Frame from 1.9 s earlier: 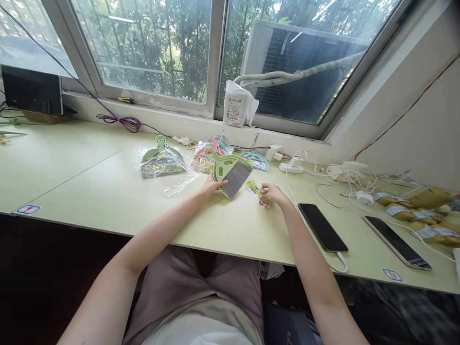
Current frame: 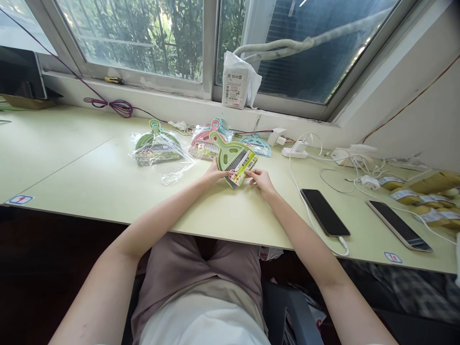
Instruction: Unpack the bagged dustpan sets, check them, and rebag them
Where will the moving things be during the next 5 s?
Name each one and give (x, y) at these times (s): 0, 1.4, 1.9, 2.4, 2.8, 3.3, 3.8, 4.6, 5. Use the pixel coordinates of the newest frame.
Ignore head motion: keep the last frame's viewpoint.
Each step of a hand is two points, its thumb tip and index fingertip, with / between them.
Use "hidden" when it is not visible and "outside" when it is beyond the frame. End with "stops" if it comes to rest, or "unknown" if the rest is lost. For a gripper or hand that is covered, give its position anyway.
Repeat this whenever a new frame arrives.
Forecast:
green dustpan and brush set: (235, 160) (233, 161) (235, 160) (236, 160) (236, 160) (237, 159) (236, 160) (244, 157) (239, 160)
clear plastic bag: (177, 167) (177, 167) (177, 167) (177, 167) (177, 167) (177, 167) (177, 167) (167, 161) (162, 165)
left hand: (234, 173)/(226, 156) (231, 173)/(224, 153) (233, 172)/(227, 152) (233, 173)/(228, 153) (233, 173)/(229, 154) (233, 173)/(230, 154) (234, 173)/(230, 154) (194, 149)/(191, 143) (181, 149)/(180, 154)
right hand: (243, 170)/(246, 175) (242, 170)/(246, 177) (245, 169)/(243, 171) (246, 169)/(245, 168) (246, 168)/(246, 168) (247, 168)/(246, 167) (245, 169)/(245, 167) (251, 166)/(251, 165) (248, 168)/(247, 166)

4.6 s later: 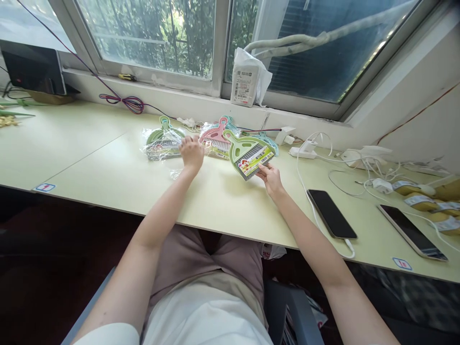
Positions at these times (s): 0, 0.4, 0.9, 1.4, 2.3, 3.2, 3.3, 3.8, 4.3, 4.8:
green dustpan and brush set: (251, 154) (245, 158) (244, 156) (241, 162) (248, 150) (233, 164) (232, 165) (244, 153) stops
yellow-green label card: (256, 161) (250, 163) (252, 162) (249, 165) (256, 158) (243, 169) (243, 169) (252, 159) stops
clear plastic bag: (176, 156) (170, 160) (200, 140) (205, 141) (210, 133) (212, 157) (211, 158) (233, 139) (249, 142) (248, 144)
left hand: (202, 145)/(199, 139) (189, 146)/(187, 150) (204, 149)/(210, 141) (204, 146)/(205, 138) (191, 127)/(190, 124) (213, 142)/(219, 141) (208, 138)/(217, 138) (191, 125)/(212, 130) (243, 164)/(245, 161) (243, 166)/(241, 161)
right hand: (257, 164)/(258, 163) (254, 166)/(254, 164) (255, 164)/(254, 162) (251, 166)/(251, 164) (257, 162)/(257, 159) (248, 170)/(245, 166) (247, 170)/(245, 166) (255, 163)/(254, 161) stops

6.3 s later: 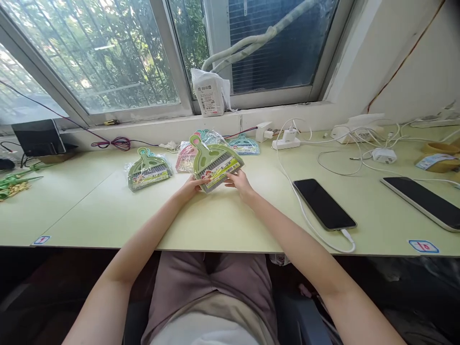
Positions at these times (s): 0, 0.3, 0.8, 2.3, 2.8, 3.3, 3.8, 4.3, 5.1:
green dustpan and brush set: (215, 164) (216, 163) (218, 158) (197, 160) (204, 169) (203, 164) (209, 165) (211, 164) (214, 167)
yellow-green label card: (220, 172) (221, 172) (224, 168) (201, 169) (205, 178) (206, 175) (212, 174) (215, 172) (217, 176)
clear plastic bag: (215, 162) (216, 162) (218, 157) (197, 160) (205, 171) (204, 166) (209, 166) (211, 165) (214, 167)
left hand: (210, 180)/(211, 173) (211, 179)/(213, 174) (210, 175)/(219, 175) (192, 173)/(192, 171) (194, 176)/(196, 176) unknown
right hand: (224, 173)/(228, 171) (223, 172)/(229, 171) (226, 169)/(231, 167) (232, 174)/(219, 159) (218, 180)/(215, 172) (221, 172)/(220, 173) (226, 170)/(226, 170) (228, 167)/(227, 168) (230, 170)/(230, 166)

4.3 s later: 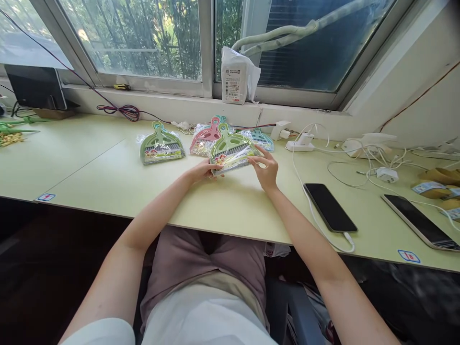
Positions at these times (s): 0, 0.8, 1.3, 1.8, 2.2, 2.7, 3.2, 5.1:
green dustpan and brush set: (231, 151) (233, 155) (233, 155) (242, 149) (239, 149) (235, 150) (236, 147) (216, 137)
yellow-green label card: (234, 160) (234, 164) (234, 166) (242, 159) (238, 159) (234, 162) (235, 161) (218, 149)
clear plastic bag: (231, 152) (233, 155) (233, 155) (242, 149) (239, 149) (235, 150) (236, 147) (216, 137)
left hand: (225, 168)/(223, 167) (226, 174)/(226, 170) (227, 175)/(226, 171) (228, 160)/(229, 157) (227, 163)/(224, 152) (218, 158)/(217, 157) (230, 163)/(217, 158) (200, 146)/(200, 147)

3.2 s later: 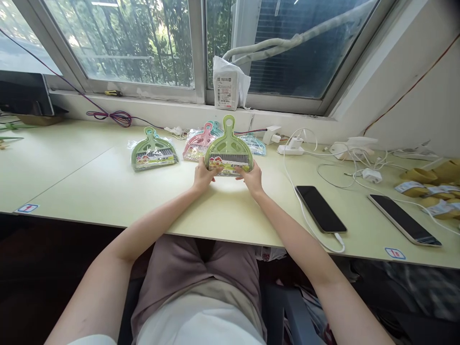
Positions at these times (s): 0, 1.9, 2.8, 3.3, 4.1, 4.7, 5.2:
green dustpan and brush set: (229, 152) (208, 143) (152, 149) (155, 152) (153, 154) stops
yellow-green label card: (228, 166) (211, 154) (154, 158) (159, 161) (154, 163) stops
clear plastic bag: (229, 152) (208, 143) (152, 149) (155, 152) (153, 154) stops
blue dustpan and brush set with label: (254, 145) (254, 145) (254, 145) (254, 145) (254, 145) (248, 146) (244, 161)
clear plastic bag: (254, 145) (254, 145) (254, 145) (254, 145) (254, 145) (248, 146) (244, 161)
left hand: (223, 168)/(210, 163) (193, 152)/(193, 152) (133, 159)/(129, 161) (143, 155)/(134, 147) (183, 151)/(184, 154) stops
right hand: (235, 166)/(242, 161) (242, 162)/(240, 161) (236, 167)/(231, 174) (234, 170)/(230, 175) (236, 167)/(234, 173) (239, 153)/(240, 148) (239, 170)/(237, 167)

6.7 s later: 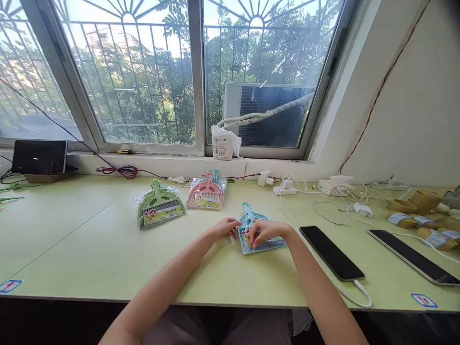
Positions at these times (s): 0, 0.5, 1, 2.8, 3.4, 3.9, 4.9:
blue dustpan and brush set with label: (259, 233) (239, 205) (228, 197) (235, 220) (257, 199) (255, 203) (245, 206)
clear plastic bag: (259, 233) (239, 205) (228, 197) (226, 219) (209, 211) (203, 200) (204, 201)
left hand: (244, 223)/(238, 227) (226, 213)/(221, 208) (223, 215)/(221, 205) unknown
right hand: (253, 249)/(252, 248) (240, 225)/(238, 228) (249, 205)/(243, 202) (243, 214)/(245, 203) (267, 198)/(270, 195) (265, 199)/(270, 197) (256, 203)/(263, 201)

